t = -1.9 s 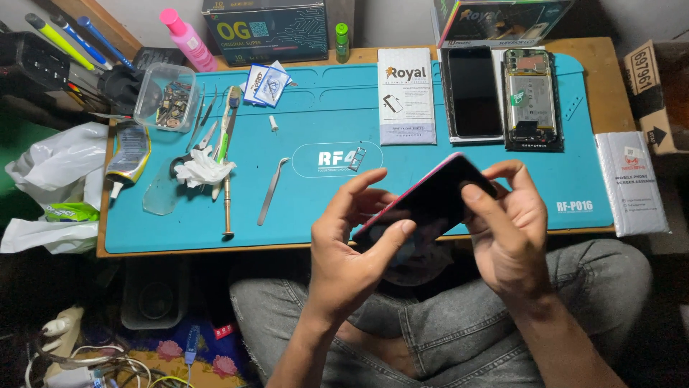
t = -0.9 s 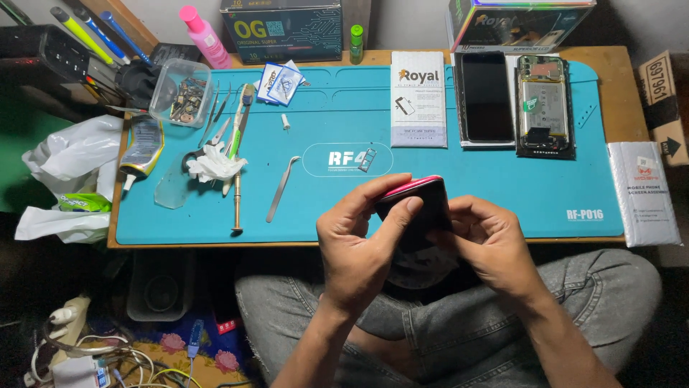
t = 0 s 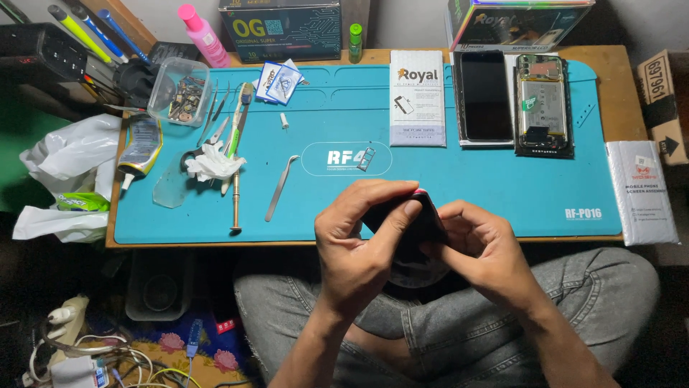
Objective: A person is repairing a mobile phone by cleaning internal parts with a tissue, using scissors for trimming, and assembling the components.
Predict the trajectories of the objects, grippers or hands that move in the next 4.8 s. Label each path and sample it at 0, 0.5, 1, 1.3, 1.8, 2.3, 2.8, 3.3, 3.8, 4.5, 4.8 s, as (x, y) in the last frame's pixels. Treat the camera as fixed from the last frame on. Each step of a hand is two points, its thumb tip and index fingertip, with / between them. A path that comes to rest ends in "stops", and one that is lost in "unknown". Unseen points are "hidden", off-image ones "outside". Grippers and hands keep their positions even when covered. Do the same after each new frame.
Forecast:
red Vivo smartphone: (409, 224) (460, 185) (475, 196) (483, 201) (479, 204) (503, 186) (512, 204) (496, 204) (488, 204) (463, 227) (459, 224)
left hand: (415, 211)/(414, 189) (436, 215)/(426, 174) (446, 221)/(448, 192) (470, 252)/(484, 224) (480, 254)/(494, 232) (469, 227)/(462, 176) (441, 197)/(458, 179) (442, 201)/(462, 183) (434, 194)/(452, 174) (432, 193)/(455, 162) (433, 191)/(442, 166)
right hand: (432, 254)/(426, 226) (477, 169)/(475, 151) (482, 175)/(479, 156) (474, 180)/(467, 149) (460, 186)/(447, 155) (516, 159)/(524, 124) (533, 212)/(554, 189) (526, 207)/(522, 190) (518, 211)/(515, 195) (473, 237)/(427, 240) (484, 207)/(424, 216)

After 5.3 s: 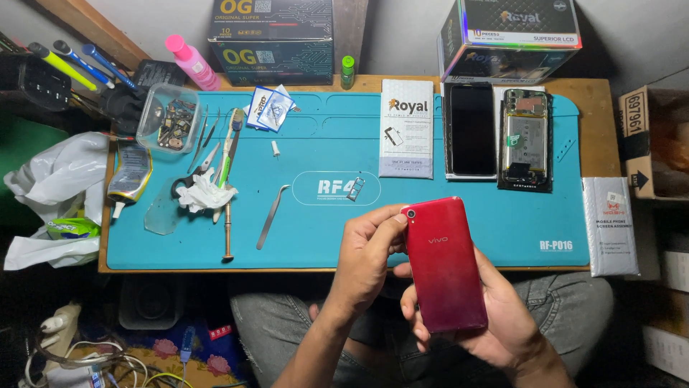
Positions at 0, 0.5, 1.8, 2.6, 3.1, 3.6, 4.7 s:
red Vivo smartphone: (446, 263) (452, 261) (457, 231) (423, 234) (432, 236) (421, 253) (410, 209)
left hand: (403, 219)/(428, 214) (415, 217)/(436, 217) (444, 282)/(448, 263) (413, 277)/(410, 249) (408, 257)/(391, 215) (407, 237)/(408, 227) (403, 234)/(383, 194)
right hand: (466, 240)/(399, 270) (477, 239)/(413, 245) (479, 215)/(431, 215) (443, 232)/(432, 219) (435, 250)/(436, 206) (435, 262)/(421, 223) (440, 197)/(400, 194)

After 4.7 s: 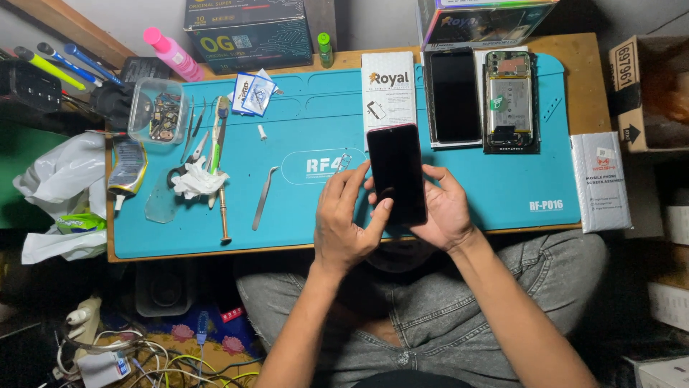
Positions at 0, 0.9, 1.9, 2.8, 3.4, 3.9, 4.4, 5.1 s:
red Vivo smartphone: (397, 176) (401, 182) (400, 185) (395, 179) (396, 179) (397, 180) (397, 179) (387, 203)
left hand: (391, 200)/(368, 162) (395, 207)/(375, 168) (404, 216)/(374, 167) (414, 230)/(365, 155) (414, 230)/(366, 154) (414, 230)/(369, 155) (414, 229)/(368, 154) (380, 195)/(356, 149)
right hand: (428, 162)/(388, 162) (434, 160)/(389, 161) (433, 161)/(386, 162) (423, 165)/(391, 163) (425, 166)/(383, 165) (429, 167)/(385, 164) (428, 166)/(384, 163) (412, 202)/(383, 185)

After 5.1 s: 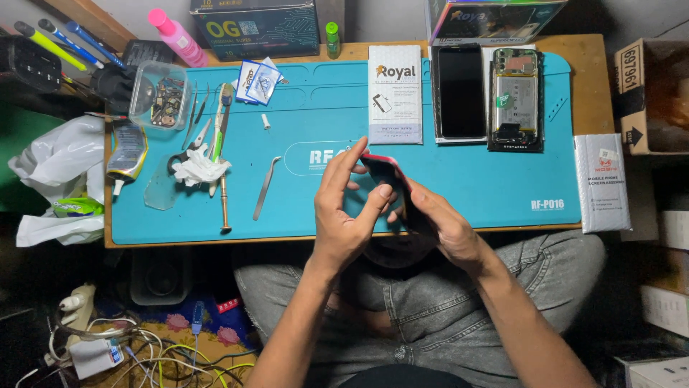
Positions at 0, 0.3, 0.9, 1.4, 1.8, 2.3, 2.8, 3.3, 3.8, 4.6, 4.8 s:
red Vivo smartphone: (394, 194) (400, 205) (405, 204) (399, 197) (415, 222) (409, 226) (410, 225) (409, 215) (408, 206) (422, 188) (423, 185)
left hand: (388, 185)/(365, 138) (398, 194)/(388, 157) (379, 183)/(385, 166) (375, 182)/(380, 169) (391, 201)/(385, 153) (396, 203)/(395, 178) (396, 206)/(397, 180) (387, 200)/(387, 174) (367, 186)/(364, 176) (379, 206)/(381, 182) (383, 208)/(387, 186)
right hand: (419, 194)/(389, 177) (415, 208)/(386, 182) (405, 205)/(407, 171) (418, 192)/(411, 168) (420, 204)/(399, 186) (424, 210)/(385, 217) (421, 207)/(382, 214) (409, 237)/(391, 197) (423, 220)/(413, 179) (436, 174)/(437, 164) (436, 172)/(439, 165)

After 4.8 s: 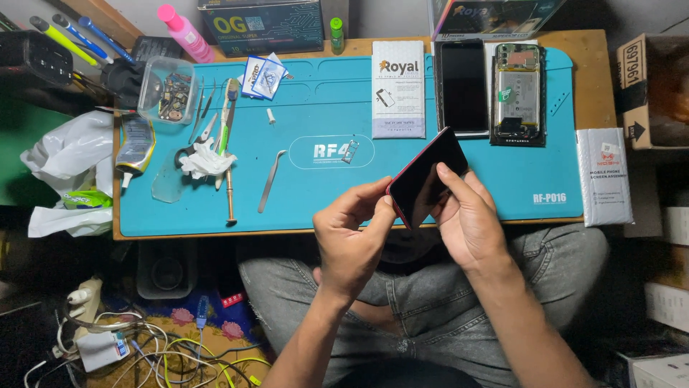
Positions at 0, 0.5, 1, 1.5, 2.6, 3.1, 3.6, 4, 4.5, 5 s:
red Vivo smartphone: (427, 178) (444, 176) (443, 175) (438, 181) (425, 182) (432, 180) (437, 182) (445, 179) (424, 183) (435, 153)
left hand: (387, 200)/(391, 178) (407, 213)/(414, 197) (413, 220)/(416, 212) (412, 215)/(413, 210) (386, 166)/(392, 152) (395, 173)/(402, 160) (404, 184)/(405, 168) (410, 184)/(412, 168) (407, 179)/(410, 159) (439, 207)/(417, 177)
right hand: (440, 166)/(443, 159) (441, 147)/(447, 141) (423, 153)/(453, 122) (413, 165)/(445, 120) (394, 193)/(408, 136) (402, 196)/(409, 133) (403, 203)/(410, 134) (407, 209)/(416, 133) (404, 213)/(410, 123) (432, 140)/(439, 112)

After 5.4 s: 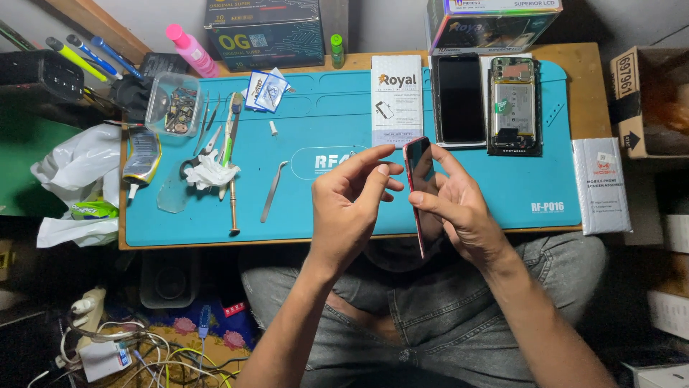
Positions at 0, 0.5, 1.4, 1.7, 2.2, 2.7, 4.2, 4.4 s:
red Vivo smartphone: (423, 195) (420, 194) (422, 200) (422, 195) (424, 187) (418, 188) (436, 177) (445, 169)
left hand: (384, 167)/(396, 146) (382, 177)/(397, 167) (379, 207)/(395, 193) (382, 201)/(394, 191) (376, 192)/(397, 186) (378, 194)/(394, 190) (416, 217)/(421, 206) (421, 226)/(428, 218)
right hand: (407, 193)/(417, 138) (400, 214)/(412, 142) (406, 234)/(403, 164) (402, 227)/(402, 155) (402, 216)/(405, 141) (400, 219)/(401, 147) (414, 162)/(441, 127) (427, 148)/(453, 119)

